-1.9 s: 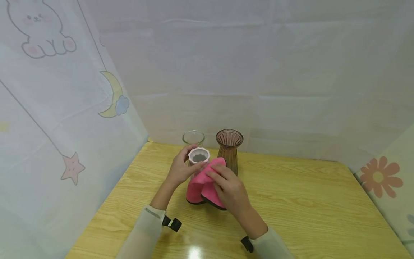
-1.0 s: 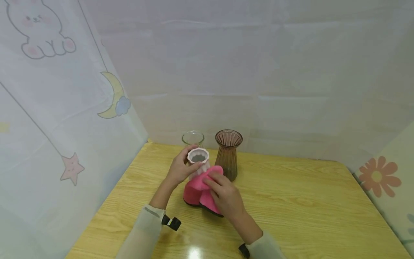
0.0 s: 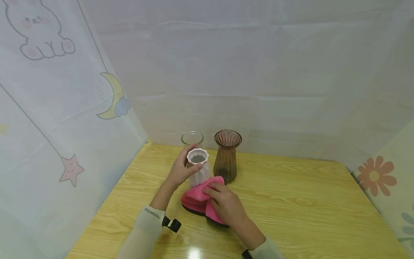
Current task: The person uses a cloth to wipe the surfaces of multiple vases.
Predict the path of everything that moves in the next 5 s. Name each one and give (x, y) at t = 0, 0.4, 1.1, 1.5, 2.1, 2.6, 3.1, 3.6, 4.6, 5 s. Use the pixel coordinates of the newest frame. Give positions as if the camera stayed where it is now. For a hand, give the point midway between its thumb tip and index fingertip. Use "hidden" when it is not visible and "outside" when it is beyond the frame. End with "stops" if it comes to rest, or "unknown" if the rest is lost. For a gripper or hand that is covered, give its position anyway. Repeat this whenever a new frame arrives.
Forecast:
pink cloth with black edging: (204, 199) (203, 188) (202, 187) (203, 191) (203, 197) (203, 188) (203, 185) (203, 190) (204, 184) (202, 185)
right hand: (211, 194) (211, 179) (209, 179) (210, 185) (211, 192) (213, 181) (211, 176) (211, 184) (212, 176) (210, 177)

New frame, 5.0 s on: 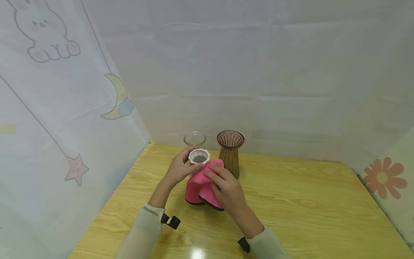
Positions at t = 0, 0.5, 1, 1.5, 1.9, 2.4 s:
pink cloth with black edging: (204, 185) (203, 192) (204, 196) (203, 185) (203, 184) (203, 191)
right hand: (211, 177) (213, 185) (212, 190) (212, 178) (211, 177) (211, 185)

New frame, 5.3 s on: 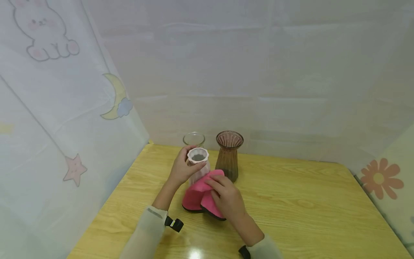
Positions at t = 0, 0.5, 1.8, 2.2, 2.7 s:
pink cloth with black edging: (204, 194) (203, 185) (203, 196) (203, 189) (202, 187)
right hand: (212, 185) (212, 176) (210, 191) (213, 180) (211, 178)

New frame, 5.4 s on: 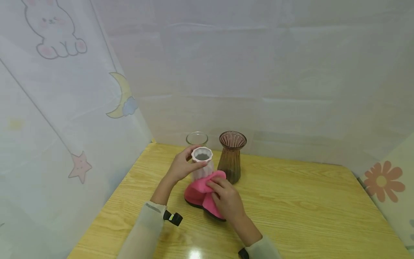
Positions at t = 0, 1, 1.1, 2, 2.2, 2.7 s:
pink cloth with black edging: hidden (207, 183) (206, 184) (206, 191) (206, 193) (206, 195)

